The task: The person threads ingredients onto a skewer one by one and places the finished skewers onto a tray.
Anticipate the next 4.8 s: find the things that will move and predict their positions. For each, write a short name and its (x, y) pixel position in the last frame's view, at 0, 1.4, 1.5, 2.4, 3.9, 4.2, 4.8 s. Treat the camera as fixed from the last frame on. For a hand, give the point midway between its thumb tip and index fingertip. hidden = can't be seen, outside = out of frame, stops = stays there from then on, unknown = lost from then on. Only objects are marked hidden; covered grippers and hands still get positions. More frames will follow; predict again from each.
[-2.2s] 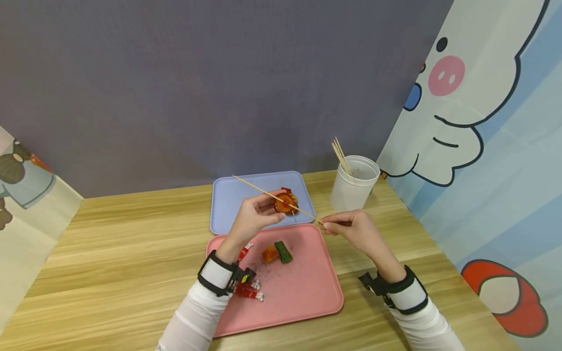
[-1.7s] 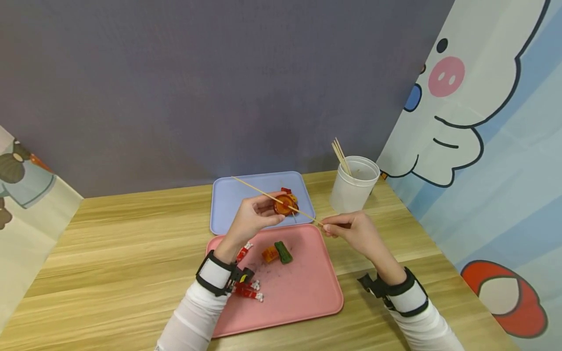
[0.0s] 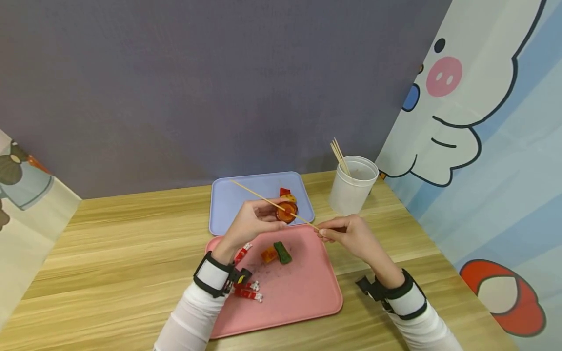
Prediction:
wooden skewer: (278, 207) (293, 206) (296, 207) (307, 208) (293, 197) (290, 196) (288, 191)
round brown mushroom piece: (286, 212) (302, 213) (305, 213) (314, 213) (303, 202) (301, 202) (300, 198)
orange food cube: (269, 255) (269, 255) (269, 255) (270, 255) (255, 201) (248, 192) (234, 172)
left hand: (289, 215) (277, 242) (275, 248) (271, 256) (256, 204) (247, 192) (228, 172)
right hand: (322, 233) (336, 231) (338, 231) (346, 230) (336, 220) (335, 217) (335, 215)

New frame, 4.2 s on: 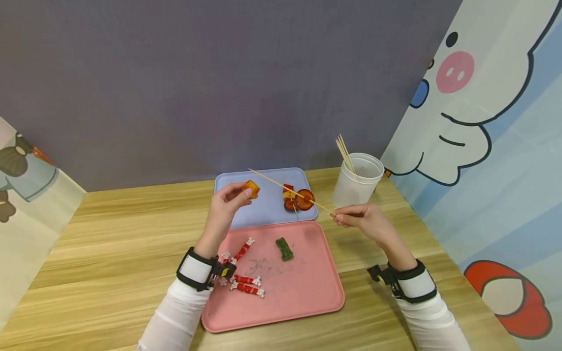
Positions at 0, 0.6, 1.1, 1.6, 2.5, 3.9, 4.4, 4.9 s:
orange food cube: (251, 189) (237, 169) (234, 168) (233, 168) (235, 168) (232, 168) (241, 170) (245, 172)
left hand: (251, 189) (231, 168) (229, 165) (228, 166) (230, 166) (227, 165) (235, 170) (239, 173)

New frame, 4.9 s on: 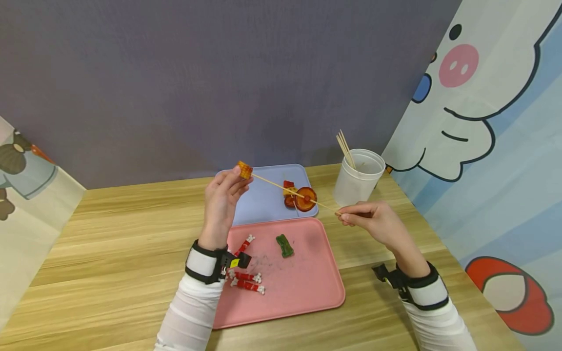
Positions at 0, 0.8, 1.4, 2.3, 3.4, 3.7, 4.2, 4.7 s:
wooden skewer: (291, 192) (291, 193) (292, 194) (292, 195) (293, 195) (303, 198) (316, 204) (317, 203)
round brown mushroom piece: (306, 199) (306, 199) (304, 200) (304, 201) (304, 201) (312, 203) (322, 208) (323, 207)
orange food cube: (245, 170) (263, 179) (274, 185) (287, 193) (289, 192) (297, 195) (307, 200) (309, 199)
left hand: (239, 170) (260, 178) (272, 184) (286, 192) (286, 194) (282, 206) (289, 235) (286, 244)
right hand: (343, 216) (343, 216) (341, 218) (341, 218) (340, 218) (347, 220) (357, 223) (358, 223)

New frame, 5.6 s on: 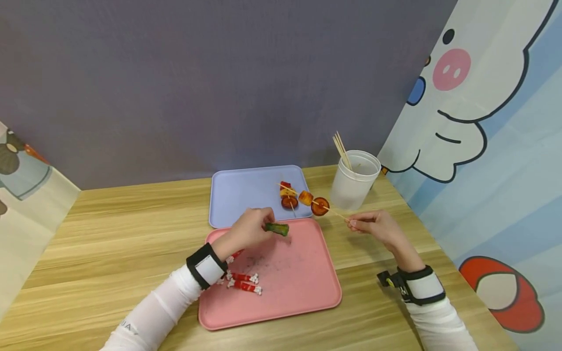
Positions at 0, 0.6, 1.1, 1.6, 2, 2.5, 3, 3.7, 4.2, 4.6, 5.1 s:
wooden skewer: (314, 203) (304, 194) (293, 188) (290, 192) (290, 192) (290, 192) (288, 193) (288, 194) (287, 195) (288, 198) (289, 199)
round brown mushroom piece: (320, 206) (312, 199) (306, 196) (304, 199) (304, 200) (303, 200) (302, 201) (300, 201) (299, 203) stops
orange food cube: (306, 198) (297, 189) (289, 187) (288, 191) (288, 190) (287, 191) (285, 191) stops
green vegetable piece: (277, 229) (247, 180) (238, 166) (240, 167) (244, 168) (248, 169) (248, 171) (252, 172) (255, 174) (264, 180) (268, 182)
left hand: (275, 229) (244, 185) (235, 174) (238, 176) (241, 177) (245, 179) (248, 180) (250, 181) (254, 183) (263, 188) (267, 190)
right hand: (354, 222) (347, 215) (342, 212) (341, 215) (341, 215) (339, 215) (337, 217) (336, 219) (334, 222) (331, 225) (329, 228)

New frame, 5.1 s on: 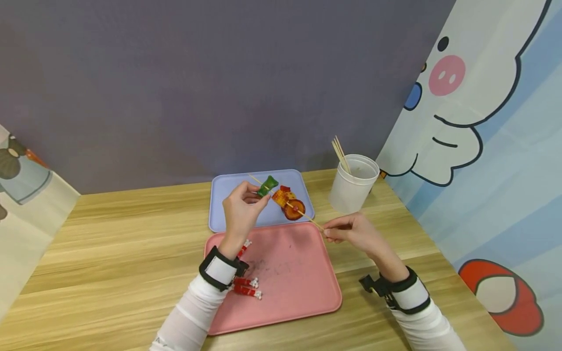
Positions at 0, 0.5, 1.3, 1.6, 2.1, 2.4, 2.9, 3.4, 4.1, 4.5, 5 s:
wooden skewer: (288, 204) (282, 207) (278, 202) (277, 201) (273, 203) stops
round brown mushroom piece: (294, 210) (287, 213) (279, 203) (277, 201) (272, 202) stops
orange food cube: (281, 198) (277, 201) (275, 190) (273, 189) stops
left hand: (266, 195) (265, 194) (195, 205) (173, 207) (173, 207) (173, 207) (174, 208) (175, 207) (199, 197) (209, 193) (214, 190)
right hand: (328, 233) (310, 241) (289, 225) (285, 221) (279, 219) (278, 221) (277, 223) (277, 224) (334, 180) (366, 172) (361, 168)

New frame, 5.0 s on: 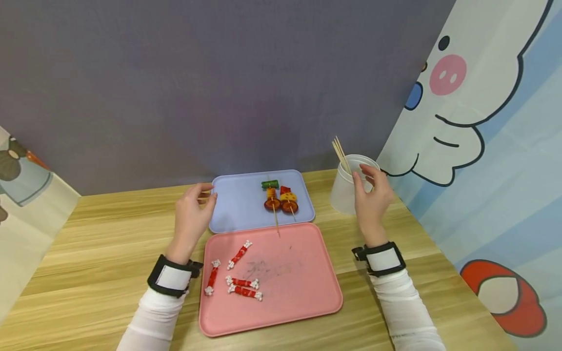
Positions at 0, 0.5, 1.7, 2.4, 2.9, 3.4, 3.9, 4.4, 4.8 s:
wooden skewer: hidden hidden (377, 174) (353, 180) (312, 198) (309, 198) (272, 183) (264, 186) (273, 193)
left hand: (214, 191) (212, 192) (230, 184) (267, 187) (294, 210) (292, 214) (283, 201) stops
right hand: (362, 169) (362, 168) (408, 167) (381, 171) (337, 183) (329, 185) (320, 199) (315, 222) (317, 226)

